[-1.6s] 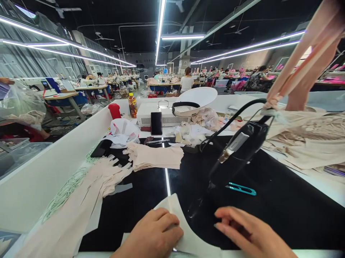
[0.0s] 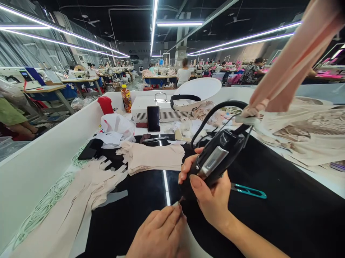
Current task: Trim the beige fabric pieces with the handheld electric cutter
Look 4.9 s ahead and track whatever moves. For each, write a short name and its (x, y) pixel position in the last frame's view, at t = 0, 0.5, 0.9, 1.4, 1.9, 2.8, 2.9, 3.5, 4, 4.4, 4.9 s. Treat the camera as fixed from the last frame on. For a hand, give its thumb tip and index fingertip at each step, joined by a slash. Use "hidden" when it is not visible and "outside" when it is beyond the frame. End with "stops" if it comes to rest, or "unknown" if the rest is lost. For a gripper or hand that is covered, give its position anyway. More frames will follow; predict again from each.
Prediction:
black handheld electric cutter: (213, 161) (213, 162) (212, 160) (210, 164) (209, 163) (268, 191) (268, 194) (270, 195) (265, 188) (267, 191) (267, 192)
beige fabric piece: (184, 242) (184, 242) (184, 242) (185, 244) (186, 246) (138, 232) (139, 231) (138, 231) (140, 236) (139, 232) (140, 231)
left hand: (190, 241)/(185, 216) (191, 240)/(185, 216) (189, 238)/(184, 216) (186, 237)/(184, 216) (191, 243)/(184, 216) outside/(193, 227) (199, 254)/(193, 225) (198, 253)/(191, 226) outside/(194, 231) outside/(192, 226) (189, 250)/(187, 228)
right hand: (191, 171)/(197, 158) (189, 168)/(196, 158) (187, 169)/(195, 158) (186, 176)/(193, 159) (185, 172)/(192, 162) (234, 206)/(234, 176) (235, 210)/(234, 179) (234, 208)/(235, 179) (228, 198)/(232, 174) (234, 205)/(234, 176) (232, 204)/(235, 179)

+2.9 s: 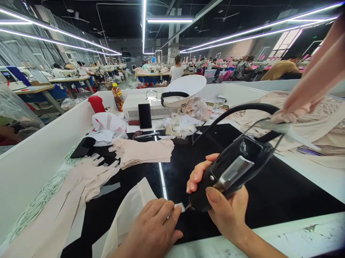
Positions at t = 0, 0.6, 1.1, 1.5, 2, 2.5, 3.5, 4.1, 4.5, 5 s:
black handheld electric cutter: (232, 171) (233, 171) (231, 167) (231, 169) (232, 170) (234, 170) (210, 161) (222, 164) (226, 170) (231, 171)
left hand: (186, 232)/(181, 209) (185, 231)/(180, 210) (188, 239)/(182, 214) (185, 235)/(180, 210) (176, 228)/(175, 212) (166, 220)/(170, 208) (167, 222)/(171, 212) stops
right hand: (206, 186)/(209, 162) (206, 184)/(209, 162) (202, 178)/(207, 159) (206, 182)/(209, 160) (205, 182)/(209, 162) (206, 181)/(211, 161) (185, 176)/(192, 157) (196, 173)/(203, 156) (199, 182)/(202, 160) (201, 182)/(204, 161)

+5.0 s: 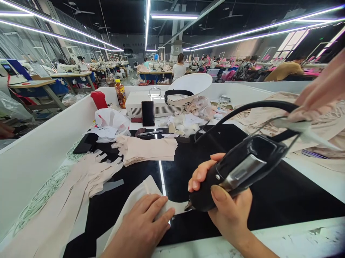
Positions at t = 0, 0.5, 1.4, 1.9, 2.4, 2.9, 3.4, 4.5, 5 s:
black handheld electric cutter: (240, 171) (233, 167) (209, 153) (193, 154) (182, 158) (193, 152) (194, 159) (198, 170) (209, 162)
beige fabric piece: (137, 212) (141, 206) (157, 215) (154, 218) (152, 223) (152, 220) (151, 223) (149, 230) (152, 228)
left hand: (167, 219)/(173, 211) (159, 215)/(167, 203) (171, 215)/(178, 185) (164, 218)/(169, 188) (161, 212)/(173, 181) (163, 221)/(162, 199) (163, 219)/(167, 195) (164, 225)/(174, 184) (157, 219)/(158, 217)
right hand: (208, 181)/(210, 160) (205, 178)/(210, 158) (187, 159)/(196, 152) (172, 162)/(181, 156) (161, 171)/(172, 163) (172, 160)/(181, 155) (171, 166)/(180, 160) (172, 183)/(180, 171) (184, 175)/(188, 166)

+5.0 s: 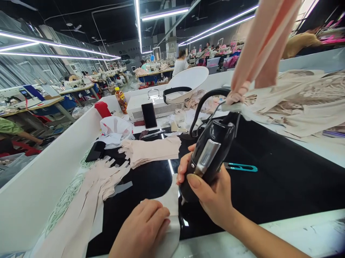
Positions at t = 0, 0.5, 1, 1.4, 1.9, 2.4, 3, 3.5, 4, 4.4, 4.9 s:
black handheld electric cutter: (209, 157) (207, 158) (214, 158) (218, 160) (177, 141) (177, 145) (182, 147) (188, 149) (191, 150) (230, 153) (238, 160)
beige fabric piece: (164, 226) (162, 218) (166, 218) (168, 216) (169, 212) (168, 212) (169, 215) (167, 217) (166, 219) (159, 212) (154, 213)
left hand: (168, 216)/(170, 215) (164, 223)/(170, 222) (160, 197)/(169, 194) (163, 199)/(169, 195) (162, 198)/(170, 195) (161, 200)/(169, 194) (163, 202)/(170, 196) (160, 205)/(170, 199) (160, 206)/(169, 200) (178, 211)/(182, 207) (178, 213)/(179, 208)
right hand: (185, 172)/(190, 163) (186, 174)/(190, 154) (192, 173)/(195, 155) (196, 171)/(198, 152) (159, 152)/(168, 140) (158, 156)/(166, 145) (163, 159)/(170, 153) (168, 160)/(175, 146) (173, 162)/(178, 150) (203, 168)/(206, 152) (208, 175)/(210, 167)

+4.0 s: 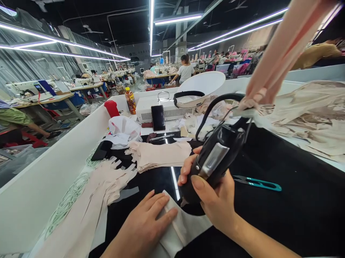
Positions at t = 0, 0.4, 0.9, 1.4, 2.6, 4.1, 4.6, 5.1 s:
black handheld electric cutter: (213, 161) (262, 170) (275, 181) (274, 179) (235, 173) (213, 166) (243, 154) (273, 139)
beige fabric piece: (172, 232) (167, 224) (162, 224) (158, 226) (159, 227) (158, 230) (164, 237) (170, 234)
left hand: (166, 216)/(176, 210) (188, 226)/(191, 221) (187, 229)/(188, 221) (199, 243)/(194, 219) (191, 244)/(194, 222) (196, 246)/(198, 221) (156, 208)/(166, 207) (177, 201)/(179, 210)
right hand: (192, 173)/(196, 159) (228, 184)/(229, 165) (236, 194)/(235, 183) (234, 193)/(238, 183) (207, 185)/(210, 178) (193, 178)/(196, 161) (215, 167)/(220, 156) (253, 193)/(259, 193)

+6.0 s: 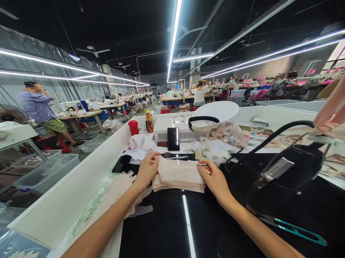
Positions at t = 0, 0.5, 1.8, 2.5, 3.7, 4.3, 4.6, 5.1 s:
beige fabric piece: hidden hidden outside outside (176, 241) (172, 229) stops
left hand: (162, 156)/(161, 155) (150, 167)/(152, 164) (167, 224)/(159, 241) (186, 223)/(176, 234) (180, 204)/(173, 217) outside outside outside/(201, 257)
right hand: (197, 164)/(197, 164) (197, 169)/(196, 161) (164, 248)/(162, 214) (190, 238)/(175, 226) outside (201, 207)/(188, 207) (209, 203)/(197, 198) (213, 208)/(201, 204)

